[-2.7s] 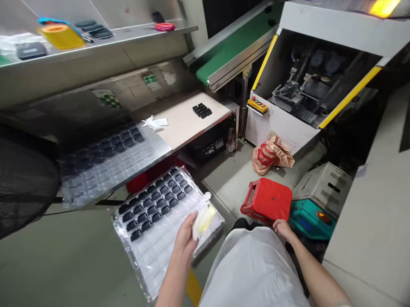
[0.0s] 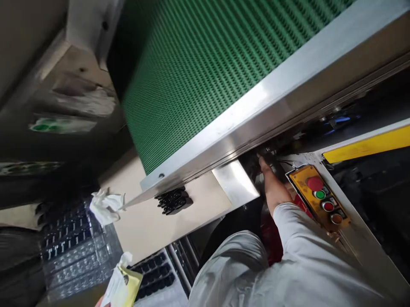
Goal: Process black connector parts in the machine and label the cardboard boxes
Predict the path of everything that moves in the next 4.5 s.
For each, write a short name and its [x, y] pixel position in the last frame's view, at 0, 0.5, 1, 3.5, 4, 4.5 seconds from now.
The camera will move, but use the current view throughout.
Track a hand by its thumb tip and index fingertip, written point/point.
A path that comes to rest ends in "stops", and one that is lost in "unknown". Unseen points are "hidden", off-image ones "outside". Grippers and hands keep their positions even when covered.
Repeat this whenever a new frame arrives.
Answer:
white and yellow label sheets: hidden outside [37, 287] hidden hidden hidden
right hand: [254, 153]/[254, 152] [264, 191]/[266, 194] [106, 303]/[135, 245] unknown

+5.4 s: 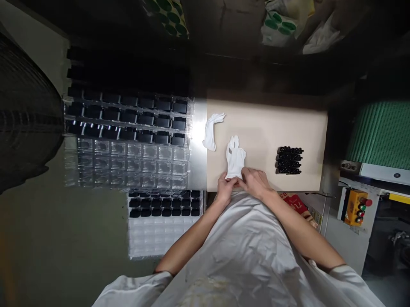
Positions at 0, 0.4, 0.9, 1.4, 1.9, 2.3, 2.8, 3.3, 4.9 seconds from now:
white glove: [235, 159] [238, 158] [244, 151] [242, 155] [247, 148] [252, 144] [250, 144] [260, 126] hidden
left hand: [238, 177]/[233, 176] [239, 186]/[240, 184] [248, 179]/[246, 176] [252, 178]/[254, 177] [246, 178]/[248, 173] [257, 180]/[250, 182] [265, 181]/[261, 181] [256, 174]/[258, 172] [302, 203]/[291, 190]
right hand: [241, 178]/[242, 177] [242, 184]/[240, 187] [252, 174]/[254, 169] [253, 182]/[249, 176] [245, 160]/[249, 159] [249, 164]/[250, 158] unknown

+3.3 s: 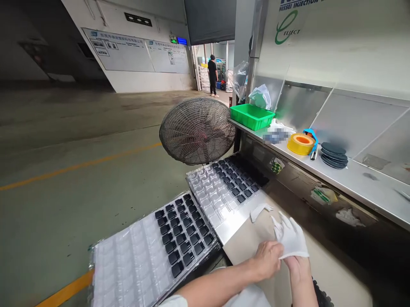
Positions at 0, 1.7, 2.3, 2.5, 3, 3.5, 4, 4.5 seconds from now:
white glove: [259, 211] [259, 211] [259, 211] [259, 211] [262, 208] [249, 238] [258, 252] [258, 244]
left hand: [276, 261]/[279, 259] [311, 285]/[305, 282] unknown
right hand: [291, 225]/[287, 219] [325, 237]/[320, 227] [314, 281]/[299, 272] [304, 290]/[296, 287] [263, 267]/[259, 276] [257, 260]/[259, 257] [259, 268]/[258, 279] [269, 251]/[269, 260]

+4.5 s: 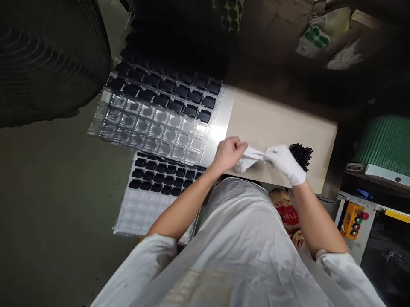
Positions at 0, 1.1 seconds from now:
left hand: [246, 146]/[238, 154] [246, 151]/[243, 147]
right hand: [264, 158]/[266, 165] [257, 146]/[259, 148]

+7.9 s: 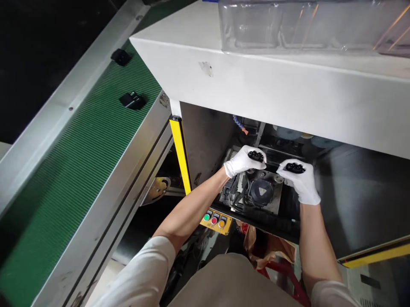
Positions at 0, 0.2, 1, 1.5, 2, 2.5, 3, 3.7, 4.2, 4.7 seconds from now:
black connector part: [256, 156] [252, 141] outside outside outside outside hidden hidden hidden hidden
black connector part: [295, 168] [303, 160] outside outside outside outside hidden hidden hidden hidden
black connector part: hidden hidden outside outside outside outside [161, 267] [259, 154] [255, 156] hidden
black connector part: hidden hidden outside outside outside outside [247, 256] [301, 166] [296, 168] hidden
left hand: [269, 170]/[265, 164] [270, 151]/[265, 146] outside outside outside outside [191, 236]/[188, 240] [277, 158]/[266, 160] [273, 162]/[262, 161] [279, 155]/[265, 160]
right hand: [279, 171]/[283, 168] [283, 164]/[288, 156] outside outside outside outside [246, 228]/[246, 230] [283, 158]/[289, 165] [284, 160]/[287, 167] [278, 161]/[283, 170]

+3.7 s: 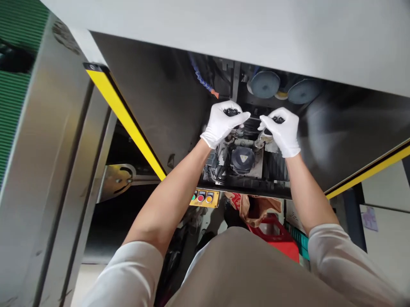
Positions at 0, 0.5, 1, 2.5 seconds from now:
right hand: [260, 116]/[267, 123] [261, 119]/[265, 127] [255, 122]/[261, 130] [252, 118]/[256, 132]

